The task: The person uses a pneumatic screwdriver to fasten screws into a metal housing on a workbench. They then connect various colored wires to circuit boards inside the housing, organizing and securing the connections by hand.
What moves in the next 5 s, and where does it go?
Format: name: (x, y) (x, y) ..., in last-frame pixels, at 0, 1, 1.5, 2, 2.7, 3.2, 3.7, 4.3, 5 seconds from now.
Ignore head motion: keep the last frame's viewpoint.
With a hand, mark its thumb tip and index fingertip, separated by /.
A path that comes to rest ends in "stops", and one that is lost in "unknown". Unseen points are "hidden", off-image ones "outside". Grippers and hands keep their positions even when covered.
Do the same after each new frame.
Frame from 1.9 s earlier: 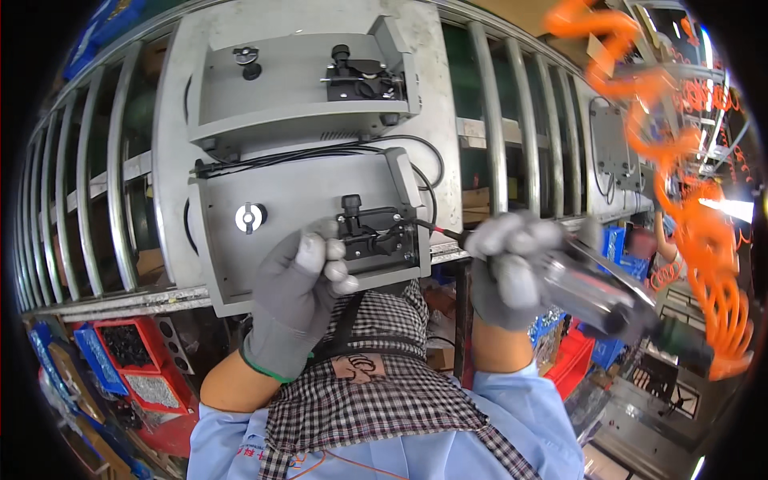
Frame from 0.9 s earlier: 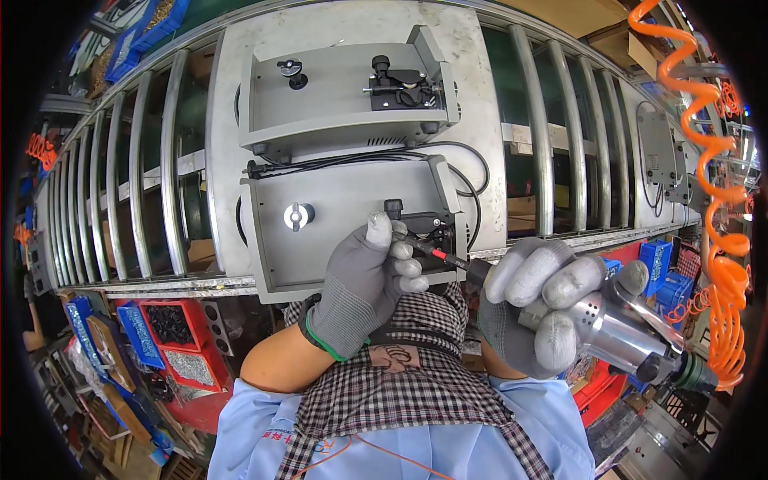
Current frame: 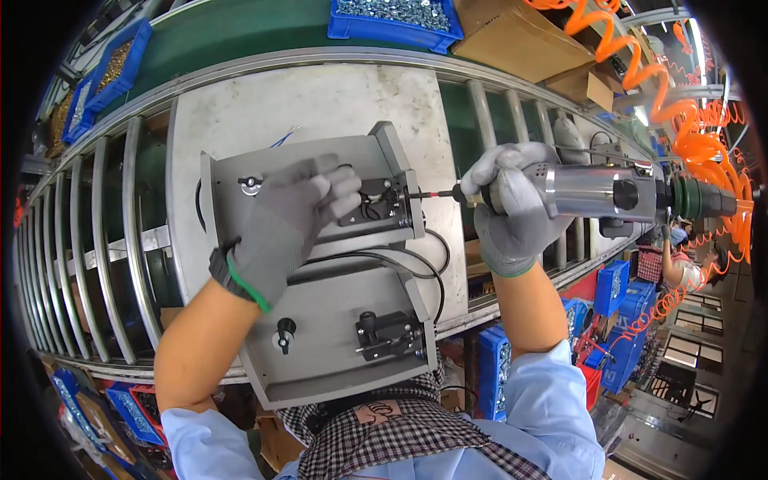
silver pneumatic screwdriver: (576, 192) (538, 192) (566, 211) (544, 194) (547, 175) (541, 181) (534, 185) (529, 180) (142, 408)
orange coiled air hose: (678, 114) (658, 96) (641, 155) (572, 140) (641, 113) (646, 115) (638, 118) (641, 97) hidden
left hand: (324, 177)/(334, 161) (341, 143)/(346, 157) (350, 141)/(359, 173) (355, 150)/(365, 179) (358, 141)/(362, 156) (356, 141)/(358, 159) (362, 148)/(362, 163) (364, 156)/(365, 168) (146, 400)/(122, 377)
right hand: (514, 172)/(514, 147) (440, 184)/(495, 131) (529, 213)/(539, 169) (526, 199)/(533, 160) (522, 175)/(529, 125) (488, 172)/(498, 143) (479, 173)/(483, 148) (439, 179)/(502, 116) (263, 423)/(210, 416)

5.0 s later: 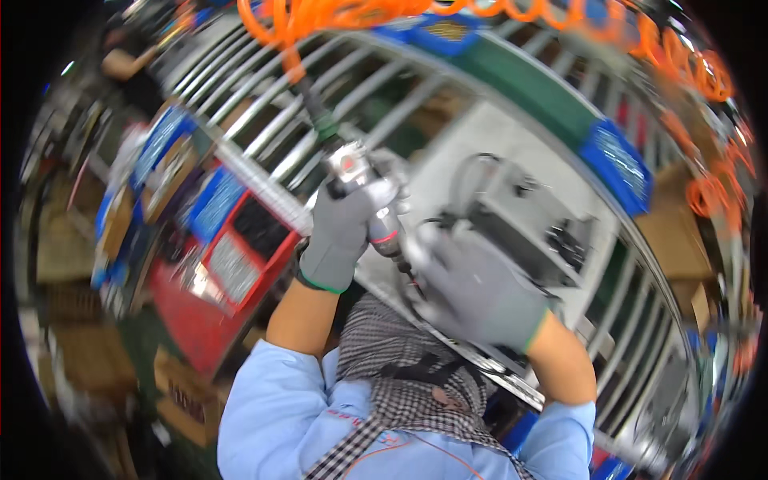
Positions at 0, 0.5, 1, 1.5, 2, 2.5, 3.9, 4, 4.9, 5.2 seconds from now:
silver pneumatic screwdriver: (360, 186) (264, 291) hidden hidden hidden hidden hidden hidden hidden hidden
gray metal housing with circuit board: (534, 222) (534, 222) (534, 222) (532, 229) (576, 195) (572, 192) (535, 222) (542, 218) stops
gray metal housing with circuit board: (462, 314) (462, 314) (490, 302) (473, 316) (473, 316) (481, 289) (496, 289) stops
orange coiled air hose: (444, 10) (382, 307) (407, 156) stops
red and black wire with white connector: hidden hidden hidden hidden hidden hidden (566, 212) (602, 221) stops
left hand: (384, 186)/(384, 159) (276, 293)/(268, 284) (298, 303)/(298, 301) (449, 198)/(431, 171) (461, 205)/(458, 169) (392, 251)/(399, 259) (543, 187)/(544, 169) (550, 174)/(553, 159) (576, 213)/(574, 211) (576, 201)/(574, 185)
right hand: (431, 296)/(417, 248) (491, 344)/(488, 334) (552, 304)/(555, 290) (530, 225)/(535, 206) (549, 234)/(553, 229) (484, 319)/(490, 310) (568, 219)/(569, 219) (586, 221)/(584, 220) (587, 229)/(587, 229) (587, 225)/(588, 226)

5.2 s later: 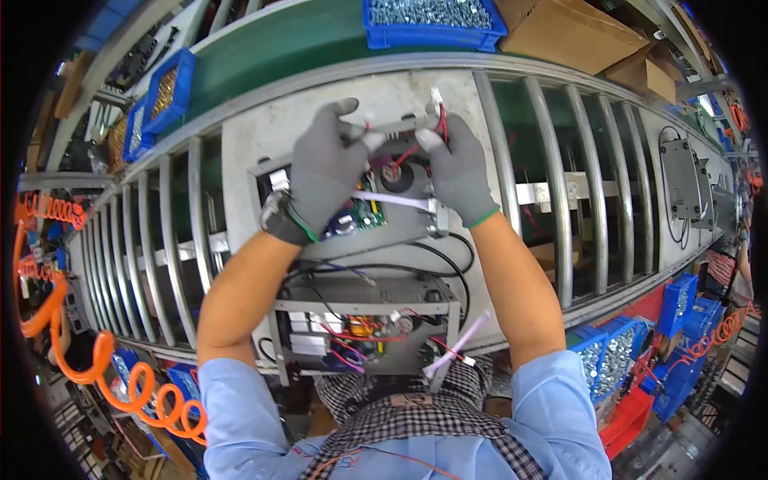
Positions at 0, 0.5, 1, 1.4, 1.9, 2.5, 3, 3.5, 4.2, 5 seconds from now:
red and black wire with white connector: (440, 114) (454, 118) (457, 122) (456, 124) (440, 124) (438, 132) (457, 135) (461, 135) (470, 193) (433, 188)
left hand: (376, 135)/(358, 116) (400, 203)/(392, 201) (406, 217)/(399, 214) (404, 215)/(400, 207) (409, 177)/(391, 168) (367, 102)/(377, 108) (409, 196)/(409, 189) (411, 202)/(410, 196) (411, 150)/(416, 137) (418, 132)/(425, 116)
right hand: (422, 136)/(428, 132) (433, 133)/(433, 128) (431, 141)/(433, 136) (432, 141)/(431, 136) (418, 145)/(417, 138) (426, 138)/(421, 131) (434, 135)/(436, 118) (435, 138)/(432, 129) (464, 172)/(445, 171) (425, 171)/(426, 169)

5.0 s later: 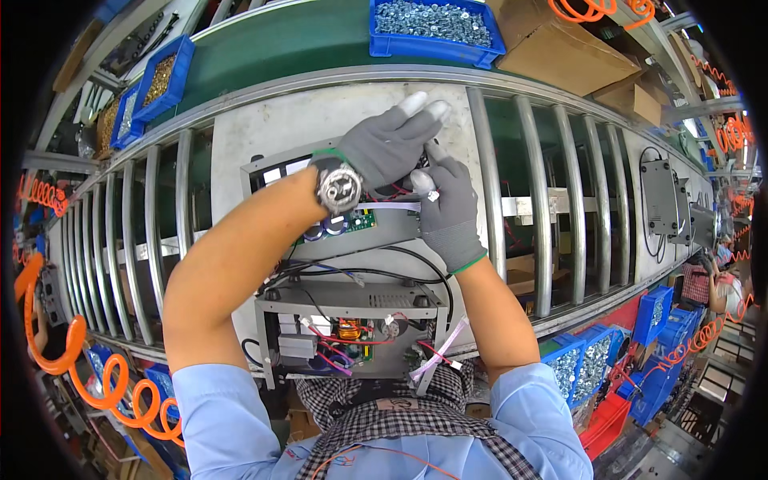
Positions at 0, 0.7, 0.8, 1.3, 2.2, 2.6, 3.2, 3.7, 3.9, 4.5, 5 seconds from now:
gray metal housing with circuit board: (342, 198) (348, 196) (340, 191) (340, 191) (343, 186) (345, 185) (343, 188) (351, 183) stops
red and black wire with white connector: (422, 194) (443, 185) (440, 192) (441, 174) (450, 122) (450, 122) (456, 125) (416, 149) (413, 142) (427, 166) (408, 168)
white ribbon cable: (390, 206) (390, 206) (390, 206) (390, 206) (390, 206) (390, 206) (390, 206) (390, 206) (395, 197) (434, 185) (433, 149)
left hand: (411, 140)/(419, 124) (398, 138)/(401, 127) (381, 161)/(383, 149) (396, 172)/(399, 168) (402, 193)/(409, 186) (404, 191)/(410, 186) (414, 195)/(413, 186) (424, 162)/(430, 148) (417, 151)/(424, 137) (412, 183)/(423, 170) (401, 215)/(414, 209)
right hand: (416, 177)/(416, 176) (427, 175)/(427, 156) (419, 174)/(424, 150) (418, 173)/(419, 168) (436, 106)/(417, 107) (434, 107)/(417, 108) (444, 105)/(418, 112) (402, 188)/(415, 156) (423, 196)/(433, 176) (443, 145)/(424, 134) (452, 135)/(428, 147)

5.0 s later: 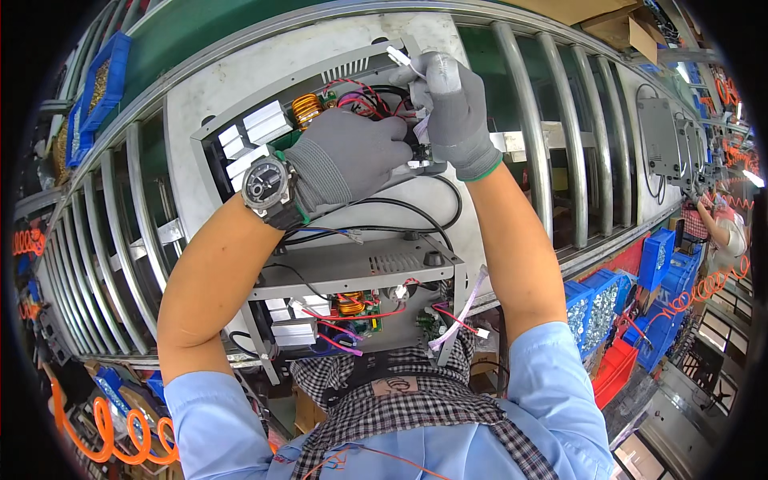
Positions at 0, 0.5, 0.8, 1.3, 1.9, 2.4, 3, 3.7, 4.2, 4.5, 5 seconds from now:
white ribbon cable: (414, 72) (402, 71) (399, 70) (395, 72) (386, 76) (372, 89) (404, 69) (402, 61) hidden hidden hidden
thin black wire with white connector: hidden hidden hidden hidden hidden hidden hidden hidden (363, 52) (381, 36) outside
left hand: (379, 164)/(394, 156) (374, 166)/(390, 156) (381, 165)/(386, 158) (374, 166)/(388, 159) (381, 174)/(385, 165) (316, 129)/(311, 92) (247, 129)/(210, 92) (275, 139)/(282, 126) (359, 73)/(356, 69) (367, 55)/(361, 58) outside
right hand: (433, 61)/(403, 80) (421, 63)/(399, 79) (416, 63)/(397, 81) (410, 63)/(393, 78) (403, 69)/(393, 91) (375, 87)/(380, 95) (398, 82)/(401, 95) (403, 78)/(380, 68) (372, 91)/(368, 88) (384, 76)/(375, 82) (383, 125)/(394, 114)

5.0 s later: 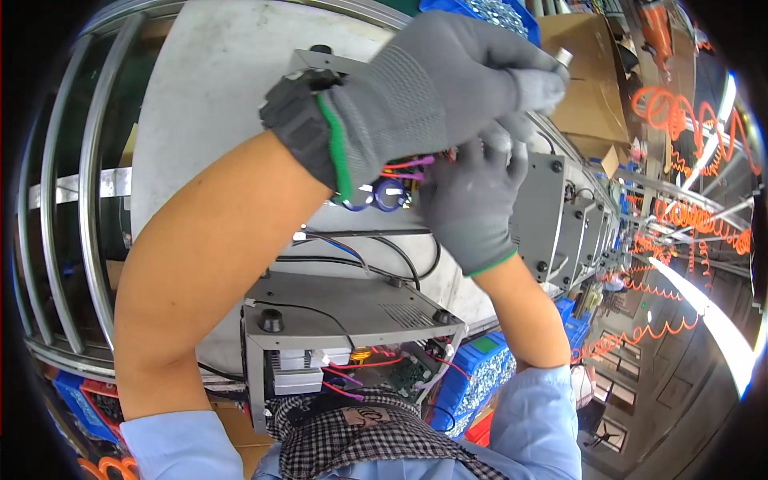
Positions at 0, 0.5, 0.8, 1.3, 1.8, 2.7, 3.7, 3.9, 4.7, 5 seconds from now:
gray metal housing with circuit board: (378, 168) (378, 168) (378, 168) (378, 168) (378, 168) (340, 128) (400, 110) stops
thin black wire with white connector: (560, 62) (582, 95) (581, 103) (515, 91) (441, 258) (435, 208) hidden hidden hidden hidden
left hand: (566, 78)/(564, 90) (574, 104)/(568, 116) (575, 107)/(577, 119) (514, 111)/(523, 117) (428, 265)/(442, 252) (431, 212)/(437, 198) (250, 198)/(228, 166) (264, 185)/(249, 164) (330, 214)/(326, 205) (358, 206)/(359, 205)
right hand: (429, 172)/(439, 164) (439, 164)/(444, 163) (439, 163)/(445, 162) (461, 188)/(467, 163) (440, 275)/(439, 262) (462, 140)/(465, 122) (288, 243)/(281, 222) (291, 189)/(279, 200) (355, 173)/(362, 160) (361, 168)/(367, 156)

